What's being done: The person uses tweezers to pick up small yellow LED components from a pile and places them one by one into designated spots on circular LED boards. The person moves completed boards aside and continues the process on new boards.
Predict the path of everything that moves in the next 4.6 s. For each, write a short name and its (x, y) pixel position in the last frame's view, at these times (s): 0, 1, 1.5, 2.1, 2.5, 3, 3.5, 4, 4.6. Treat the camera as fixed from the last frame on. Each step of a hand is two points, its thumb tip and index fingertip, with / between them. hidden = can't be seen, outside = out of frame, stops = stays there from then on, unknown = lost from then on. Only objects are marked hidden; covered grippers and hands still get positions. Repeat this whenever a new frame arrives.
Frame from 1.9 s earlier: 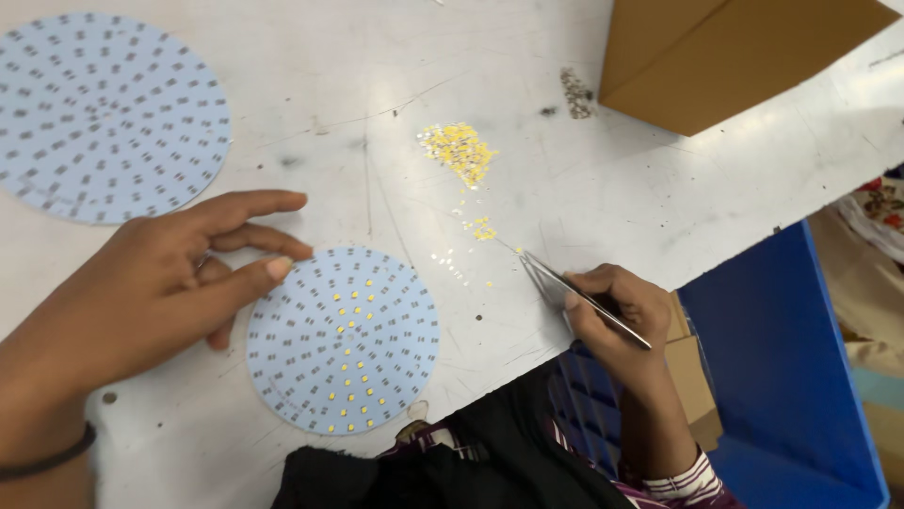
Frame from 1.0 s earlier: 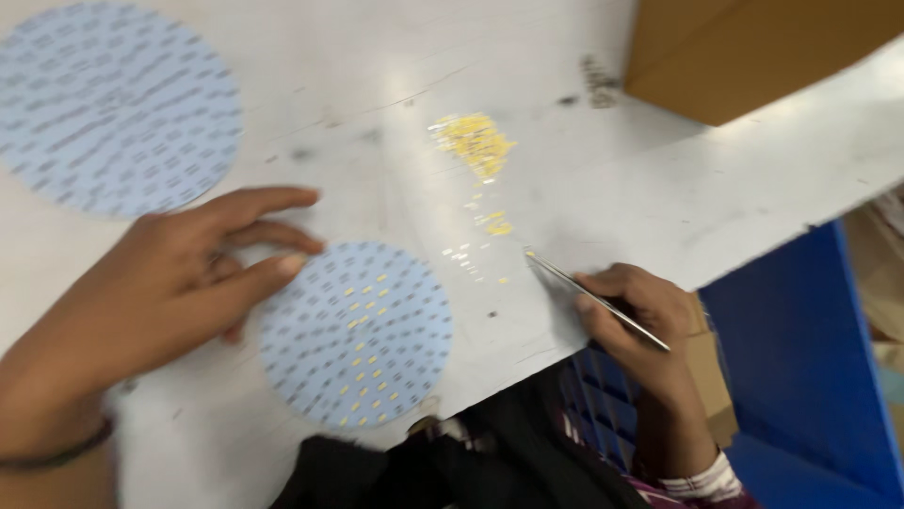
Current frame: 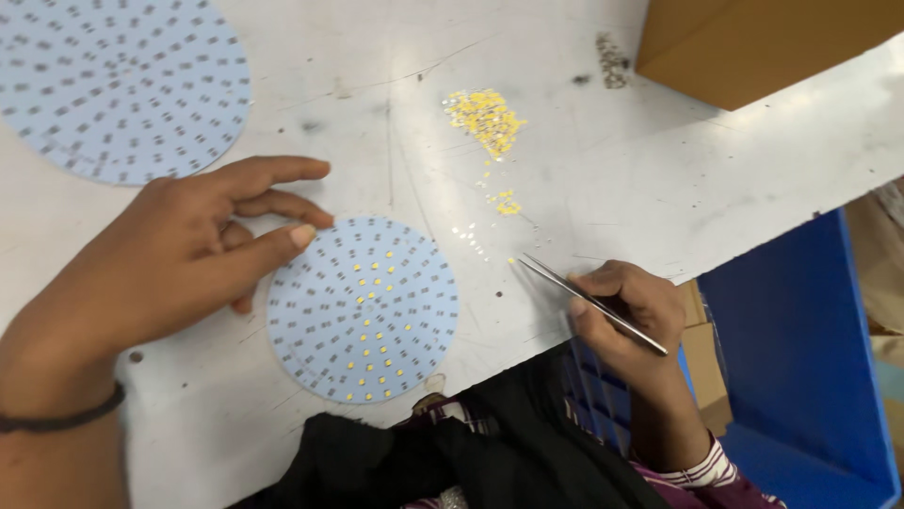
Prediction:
metal tweezers: (592, 304) (579, 304) (457, 369) (458, 385) (467, 368) (546, 298) (536, 294) (505, 353) (498, 316)
small yellow LED chip: (510, 260) (510, 260) (387, 321) (391, 328) (388, 325) stops
left hand: (307, 239)/(316, 177) (318, 234)/(325, 176) (285, 254)/(307, 186) (289, 261)/(304, 192) (300, 243)/(304, 180) (312, 239)/(305, 187) (309, 238)/(310, 188) (297, 245)/(314, 179) (299, 250)/(313, 186)
right hand: (570, 297)/(579, 289) (559, 300)/(572, 289) (431, 362)/(444, 346) (438, 373)/(450, 364) (450, 349)/(462, 341) (525, 298)/(535, 282) (514, 294)/(524, 278) (489, 355)/(496, 338) (484, 334)/(479, 316)

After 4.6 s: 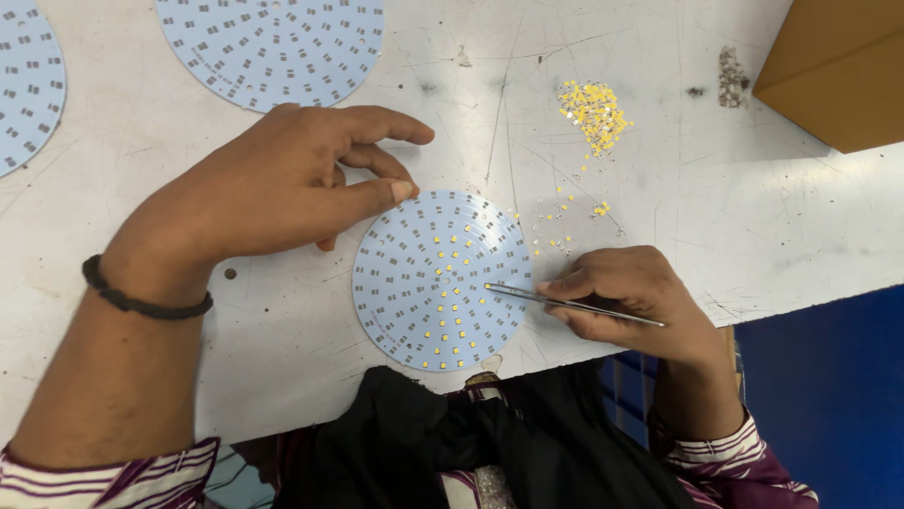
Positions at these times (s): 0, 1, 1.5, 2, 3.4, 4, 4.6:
metal tweezers: (575, 304) (621, 280) (622, 287) (580, 318) (629, 262) (702, 243) (603, 322)
small yellow LED chip: hidden hidden (535, 258) (490, 289) hidden (483, 275) (483, 275)
small yellow LED chip: hidden hidden hidden hidden hidden (672, 227) (519, 287)
left hand: (403, 197)/(420, 138) (416, 193)/(423, 134) (415, 192)/(417, 139) (400, 199)/(424, 140) (419, 187)/(425, 136) (430, 186)/(428, 134) (411, 182)/(427, 119)
right hand: (556, 320)/(555, 300) (598, 284)/(603, 269) (596, 294)/(602, 277) (555, 324)/(567, 315) (608, 260)/(612, 247) (738, 243)/(727, 259) (582, 321)/(589, 312)

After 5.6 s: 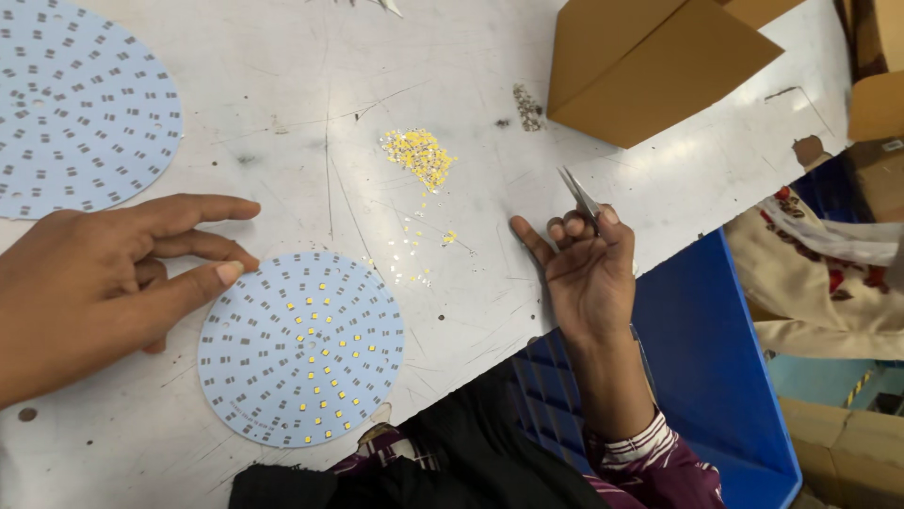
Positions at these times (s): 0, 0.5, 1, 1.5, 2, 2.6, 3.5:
metal tweezers: (585, 199) (612, 241) (538, 311) (501, 309) (488, 311) (465, 364) (493, 305)
small yellow LED chip: hidden hidden hidden (422, 279) (418, 282) (385, 358) (380, 354)
left hand: (235, 275)/(235, 224) (233, 283)/(235, 230) (242, 279)/(235, 228) (243, 283)/(241, 227) (244, 283)/(242, 227) (215, 288)/(238, 227) (250, 273)/(241, 223)
right hand: (609, 213)/(595, 233) (605, 214)/(596, 224) (517, 299)/(511, 297) (482, 311)/(485, 301) (470, 314)/(476, 301) (445, 368)/(451, 358) (477, 309)/(482, 300)

